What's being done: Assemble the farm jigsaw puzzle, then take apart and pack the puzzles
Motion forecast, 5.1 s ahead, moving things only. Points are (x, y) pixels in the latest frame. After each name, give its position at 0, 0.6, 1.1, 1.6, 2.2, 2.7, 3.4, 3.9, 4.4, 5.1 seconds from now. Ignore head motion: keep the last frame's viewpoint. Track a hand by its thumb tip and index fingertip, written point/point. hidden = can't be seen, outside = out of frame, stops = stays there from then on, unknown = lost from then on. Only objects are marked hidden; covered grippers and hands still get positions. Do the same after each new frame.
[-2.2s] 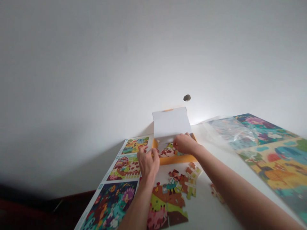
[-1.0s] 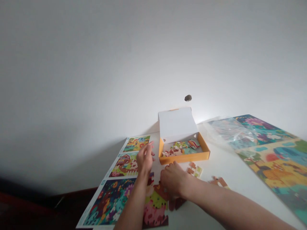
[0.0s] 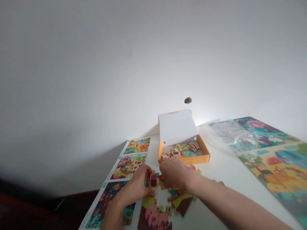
green and brown farm puzzle pieces: (178, 197) (181, 199) (176, 194) (174, 199) (175, 148) hidden hidden hidden hidden hidden
red and pink farm puzzle pieces: (152, 180) (148, 189) (150, 190) (153, 191) (154, 189) (151, 182) (156, 188) (158, 188) (162, 191) (165, 190)
pink, tan and green farm puzzle pieces: (158, 218) (158, 218) (158, 218) (158, 218) (158, 218) (168, 218) (183, 219) (183, 214) (183, 209) (197, 184)
left hand: (151, 192)/(151, 176) (154, 192)/(153, 192) (149, 200)/(151, 187) (153, 204)/(156, 182) (154, 202)/(157, 183) (152, 184)/(158, 176) (157, 202)/(162, 178) (161, 197)/(165, 177) (162, 211)/(166, 178) (164, 209)/(165, 168)
right hand: (166, 180)/(164, 174) (178, 201)/(171, 180) (175, 198)/(170, 184) (175, 204)/(169, 188) (171, 149)/(174, 147) (148, 211)/(150, 194) (173, 215)/(166, 190) (170, 209)/(170, 205) outside/(179, 200) (197, 195)/(194, 171)

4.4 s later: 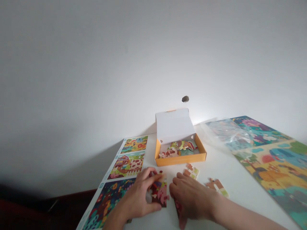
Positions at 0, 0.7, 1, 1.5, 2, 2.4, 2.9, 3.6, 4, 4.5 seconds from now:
red and pink farm puzzle pieces: (158, 190) (161, 189) (165, 185) (159, 176) (166, 191) (166, 192) (168, 191) (165, 148) hidden hidden
pink, tan and green farm puzzle pieces: (178, 207) (193, 182) (188, 182) (186, 171) (187, 172) (195, 171) (208, 188) (188, 206) (187, 151) hidden
left hand: (158, 210)/(162, 177) (160, 208)/(161, 167) (169, 200)/(166, 173) (163, 177)/(161, 165) (174, 206)/(173, 178) (171, 215)/(171, 186) (170, 205)/(173, 185) (167, 147)/(164, 137) (158, 135)/(151, 130) (158, 135)/(158, 133)
right hand: (178, 229)/(175, 198) (193, 193)/(190, 170) (188, 194)/(186, 170) (187, 180)/(184, 170) (186, 177)/(188, 175) (195, 180)/(192, 174) (217, 200)/(209, 192) (190, 224)/(184, 205) (186, 152)/(183, 147) unknown

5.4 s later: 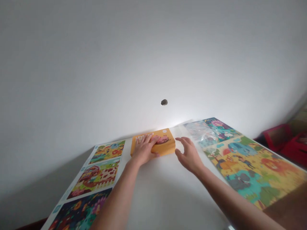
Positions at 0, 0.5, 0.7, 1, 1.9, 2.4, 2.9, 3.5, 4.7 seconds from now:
safari animal jigsaw puzzle: (249, 168) (248, 164) (247, 166) (245, 174) (208, 192) (178, 194) (174, 192) stops
clear plastic bag: (198, 133) (198, 133) (198, 133) (198, 133) (198, 133) (198, 133) (190, 130) (156, 150) (128, 145)
left hand: (158, 155)/(158, 138) (158, 152)/(158, 136) (158, 152)/(158, 136) (158, 152)/(158, 136) (156, 148)/(160, 136) (160, 151)/(167, 143) (166, 175)/(171, 164) (129, 156)/(138, 143) (128, 171)/(144, 167)
right hand: (180, 149)/(178, 138) (236, 162)/(233, 147) (235, 163)/(232, 148) (231, 168)/(228, 152) (191, 183)/(196, 163) (162, 188)/(172, 168) (199, 134)/(198, 135) (180, 126)/(180, 129) (146, 171)/(147, 164)

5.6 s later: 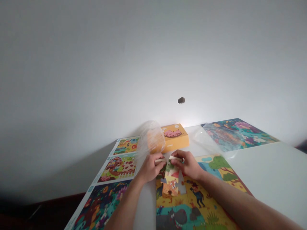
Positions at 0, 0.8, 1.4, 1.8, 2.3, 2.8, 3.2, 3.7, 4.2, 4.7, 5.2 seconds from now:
safari animal jigsaw puzzle: (198, 194) (198, 194) (198, 194) (198, 194) (198, 194) (198, 194) (198, 194) (191, 200) (179, 201) stops
stack of safari puzzle pieces: (170, 170) (169, 162) (169, 161) (169, 162) (158, 153) (158, 152) (167, 156) (165, 155) (160, 152) (167, 158) (167, 158)
left hand: (166, 162)/(164, 166) (169, 163)/(165, 167) (172, 161)/(172, 160) (168, 154)/(172, 154) (162, 150)/(159, 151) (161, 149)/(159, 150) (169, 157)/(170, 149) (169, 156)/(168, 149) (163, 153)/(162, 147) (166, 155)/(168, 149) (170, 161)/(169, 149)
right hand: (172, 161)/(172, 160) (176, 152)/(179, 155) (178, 150)/(180, 152) (173, 156)/(177, 157) (164, 213)/(161, 181) (163, 197)/(160, 181) (172, 158)/(173, 152) (187, 190)/(183, 158) (169, 170)/(171, 161) (171, 164)/(173, 160) (175, 157)/(175, 153)

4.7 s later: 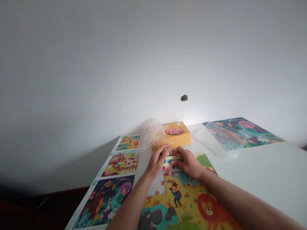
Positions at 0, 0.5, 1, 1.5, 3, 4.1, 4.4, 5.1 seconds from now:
safari animal jigsaw puzzle: (181, 194) (181, 194) (181, 194) (181, 194) (181, 194) (181, 194) (181, 194) (187, 208)
stack of safari puzzle pieces: (169, 155) (169, 155) (169, 158) (167, 156) (175, 164) (178, 163) (180, 164) (174, 157)
left hand: (168, 152)/(170, 146) (172, 159)/(171, 147) (170, 161)/(175, 150) (168, 158)/(169, 149) (179, 162)/(177, 151) (181, 162)/(179, 151) (188, 172)/(182, 154) (179, 160)/(175, 150)
right hand: (172, 161)/(175, 157) (177, 154)/(176, 150) (166, 178)/(174, 171) (168, 176)/(172, 169) (185, 157)/(195, 154) (186, 143)/(185, 144) (185, 145)/(182, 147) (207, 187)/(202, 168)

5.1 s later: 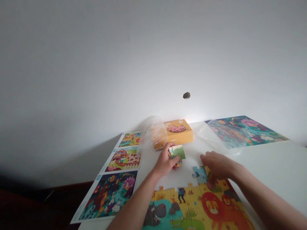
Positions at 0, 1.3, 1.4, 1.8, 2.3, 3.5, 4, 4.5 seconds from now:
safari animal jigsaw puzzle: (189, 203) (182, 190) stops
stack of safari puzzle pieces: (177, 154) (173, 151) (173, 151) (178, 154) (173, 151) (172, 149) (173, 153) (178, 155)
left hand: (181, 157)/(177, 147) (176, 154)/(173, 144) (176, 154)/(173, 144) (182, 159)/(178, 145) (176, 153)/(172, 144) (172, 152)/(170, 142) (172, 155)/(173, 144) (182, 159)/(180, 146)
right hand: (209, 184)/(203, 165) (192, 143)/(191, 140) (192, 143)/(191, 142) (186, 146)/(181, 145) (185, 151)/(187, 150) (176, 162)/(186, 161) (180, 154)/(190, 160) (185, 142)/(189, 147)

